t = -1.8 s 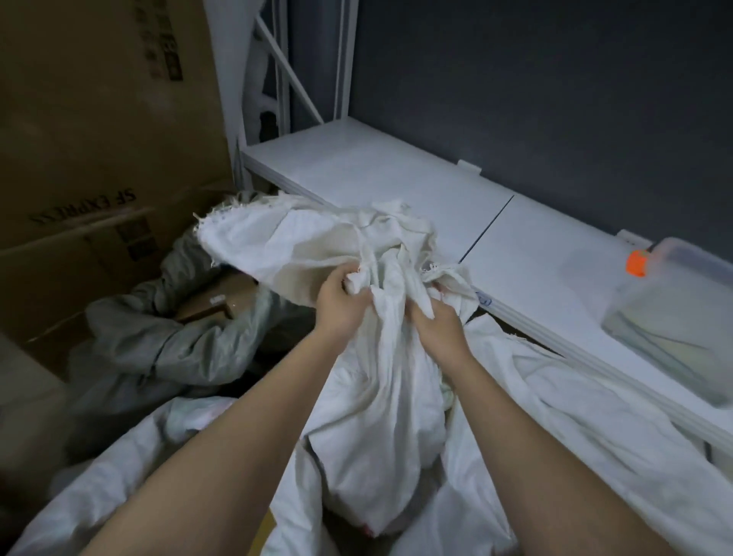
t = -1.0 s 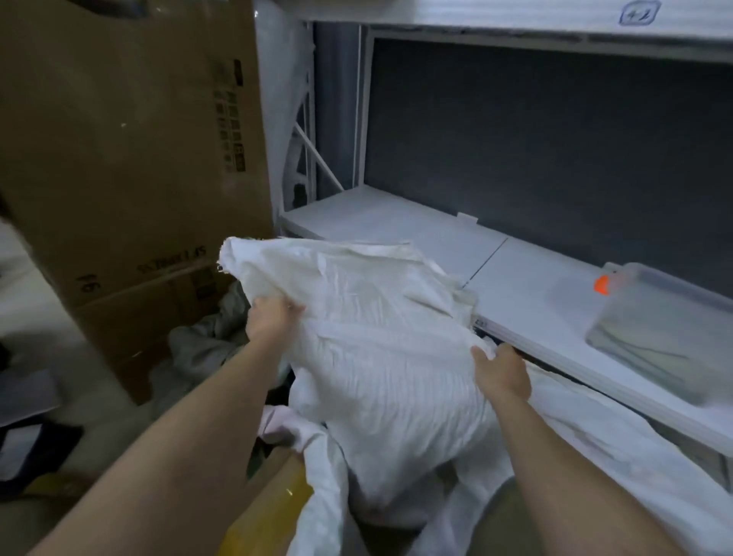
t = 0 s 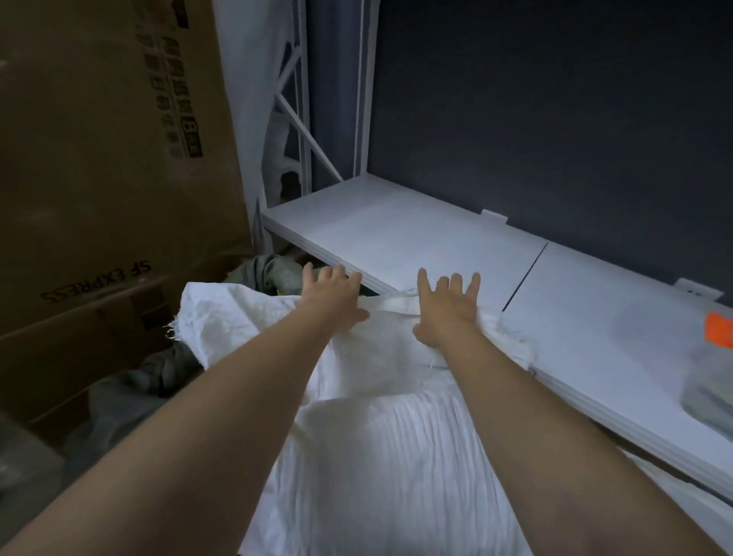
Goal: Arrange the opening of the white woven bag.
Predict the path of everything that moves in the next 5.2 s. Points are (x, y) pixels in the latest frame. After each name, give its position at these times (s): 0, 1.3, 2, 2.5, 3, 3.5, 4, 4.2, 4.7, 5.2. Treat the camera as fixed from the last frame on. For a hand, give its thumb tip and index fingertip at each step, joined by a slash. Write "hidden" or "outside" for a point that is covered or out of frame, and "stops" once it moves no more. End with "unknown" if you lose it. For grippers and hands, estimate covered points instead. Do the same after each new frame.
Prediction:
white woven bag: (378, 430) outside hidden hidden hidden hidden hidden outside outside outside

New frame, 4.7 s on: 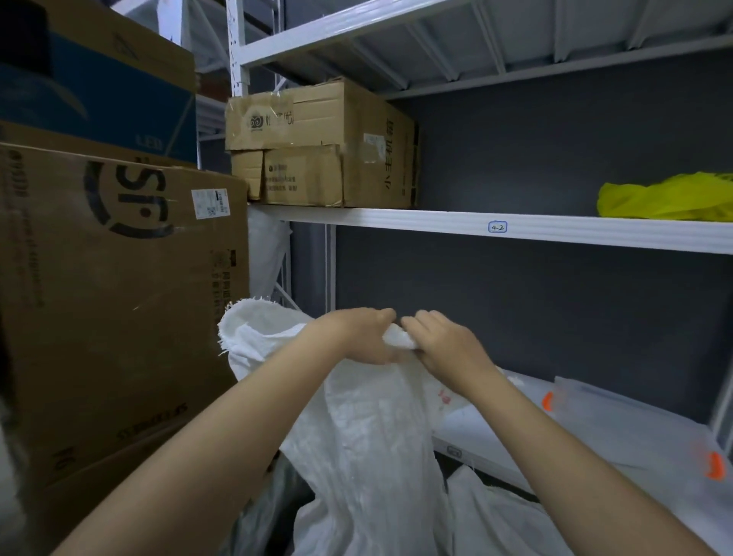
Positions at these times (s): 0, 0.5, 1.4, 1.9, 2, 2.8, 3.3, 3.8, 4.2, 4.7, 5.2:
white woven bag: (366, 436) (381, 438) (378, 435) (380, 446) (384, 447) (388, 438) (382, 431) (386, 434) (388, 473) (390, 482) (391, 488)
left hand: (389, 347)/(383, 334) (398, 340)/(378, 319) (388, 318)/(384, 311) (391, 344)/(390, 337) (377, 346)/(371, 346) (343, 315)/(356, 316) (354, 320)/(367, 319) (355, 306)/(344, 321) (329, 349)/(331, 350) (289, 365)/(298, 352) (288, 364)/(296, 354)
right hand: (416, 348)/(406, 335) (456, 322)/(438, 312) (420, 332)/(419, 303) (432, 347)/(417, 337) (440, 355)/(420, 339) (427, 338)/(424, 336) (376, 328)/(368, 316) (386, 333)/(396, 357) (368, 354)/(363, 336) (374, 336)/(364, 349) (356, 355)/(367, 361)

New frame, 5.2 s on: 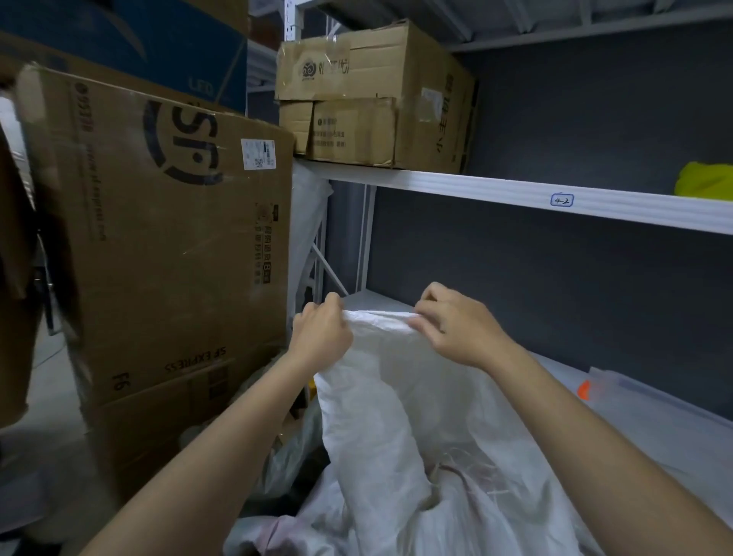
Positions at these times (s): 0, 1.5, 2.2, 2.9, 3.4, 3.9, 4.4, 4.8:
white woven bag: (429, 447) (418, 454) (418, 446) (420, 447) (412, 459) (399, 465) (378, 488) (375, 492)
left hand: (335, 318)/(343, 309) (383, 332)/(380, 313) (390, 320)/(371, 314) (407, 330)/(393, 298) (394, 329)/(390, 312) (401, 340)/(386, 330) (390, 347)/(376, 342) (400, 343)/(401, 320)
right hand: (405, 316)/(414, 323) (419, 365)/(423, 341) (412, 326)/(432, 320) (411, 349)/(412, 334) (405, 359)/(401, 341) (420, 353)/(423, 336) (426, 366)/(429, 345) (422, 362)/(428, 355)

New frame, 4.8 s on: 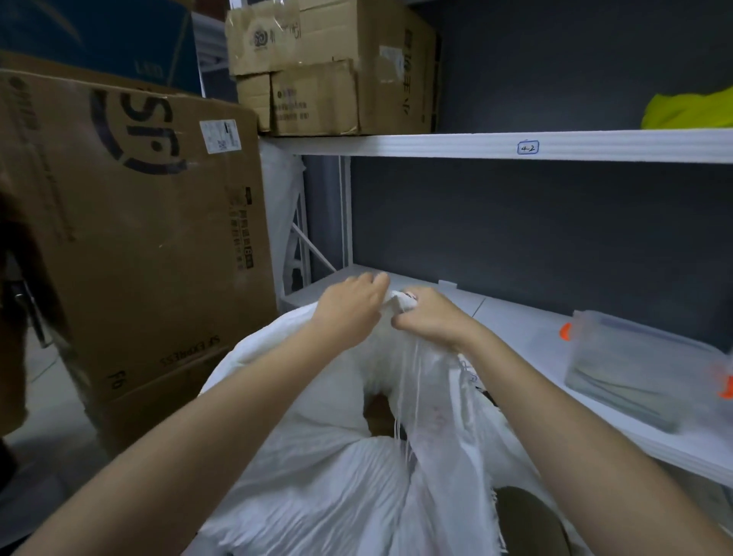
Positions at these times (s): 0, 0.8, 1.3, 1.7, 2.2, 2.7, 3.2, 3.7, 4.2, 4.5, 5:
white woven bag: (366, 441) (372, 450) (363, 459) (366, 462) (358, 453) (353, 435) (361, 439) (360, 463) (384, 480) (381, 470) (413, 475)
left hand: (378, 305)/(377, 283) (400, 332)/(389, 320) (393, 343)/(381, 332) (384, 340)/(371, 330) (379, 341)/(371, 327) (365, 305)/(344, 287) (377, 338)/(367, 323) (369, 352)/(358, 330) (365, 326)/(366, 328) (405, 344)/(420, 324) (420, 322)/(421, 311)
right hand: (400, 320)/(404, 312) (387, 352)/(393, 311) (401, 330)/(400, 317) (400, 338)/(408, 330) (387, 328)/(391, 317) (368, 304)/(375, 303) (388, 318)/(393, 309) (406, 353)/(405, 344) (420, 374)/(424, 358) (416, 347)/(417, 340) (471, 347)/(468, 357)

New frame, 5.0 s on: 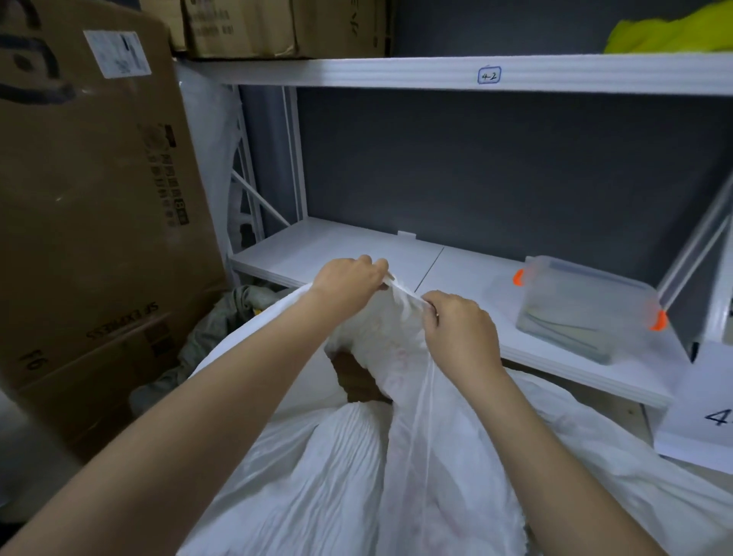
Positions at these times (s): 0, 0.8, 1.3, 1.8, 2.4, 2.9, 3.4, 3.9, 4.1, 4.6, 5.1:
white woven bag: (366, 436) (373, 435) (359, 434) (356, 421) (334, 408) (355, 385) (348, 371) (344, 378) (345, 383) (339, 386) (334, 395)
left hand: (372, 277)/(374, 265) (384, 307)/(386, 275) (391, 293)/(378, 288) (379, 284)/(356, 311) (386, 281)/(376, 276) (391, 246)/(412, 250) (385, 246)/(380, 244) (406, 245)/(405, 251) (398, 261)/(409, 269) (380, 275)/(379, 287) (388, 277)/(370, 286)
right hand: (426, 301)/(423, 311) (426, 307)/(422, 312) (373, 343)/(394, 304) (378, 296)/(364, 296) (389, 295)/(402, 279) (421, 270)/(427, 262) (407, 251)/(393, 247) (391, 275)/(413, 294) (395, 278)/(392, 302) (407, 258)/(402, 255) (426, 276)/(409, 274)

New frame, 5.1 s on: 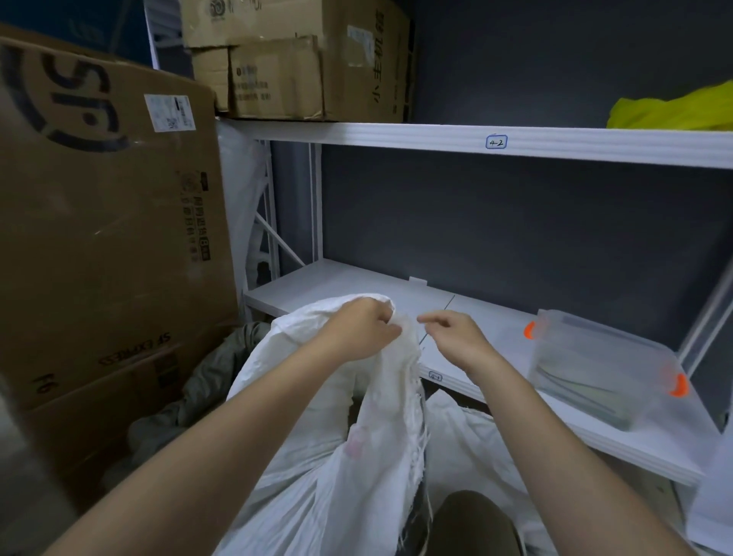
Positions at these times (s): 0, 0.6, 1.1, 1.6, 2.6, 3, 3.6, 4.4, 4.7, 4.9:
white woven bag: (332, 441) (371, 419) (375, 419) (370, 467) (362, 459) (366, 464) (357, 487) (349, 438) (328, 427) (322, 425)
left hand: (394, 323)/(376, 332) (374, 297)/(386, 278) (401, 297)/(402, 293) (403, 337)/(409, 323) (382, 345)/(376, 330) (404, 363)/(398, 357) (426, 374)/(437, 346) (382, 334)/(374, 308) (347, 297)/(358, 289) (364, 327)/(372, 290)
right hand: (431, 325)/(415, 321) (423, 285)/(421, 303) (411, 297)/(423, 296) (409, 359)/(415, 352) (401, 376)/(413, 376) (413, 382)/(425, 372) (415, 371)/(406, 361) (402, 282)/(404, 273) (388, 312)/(395, 273) (403, 309)/(407, 309)

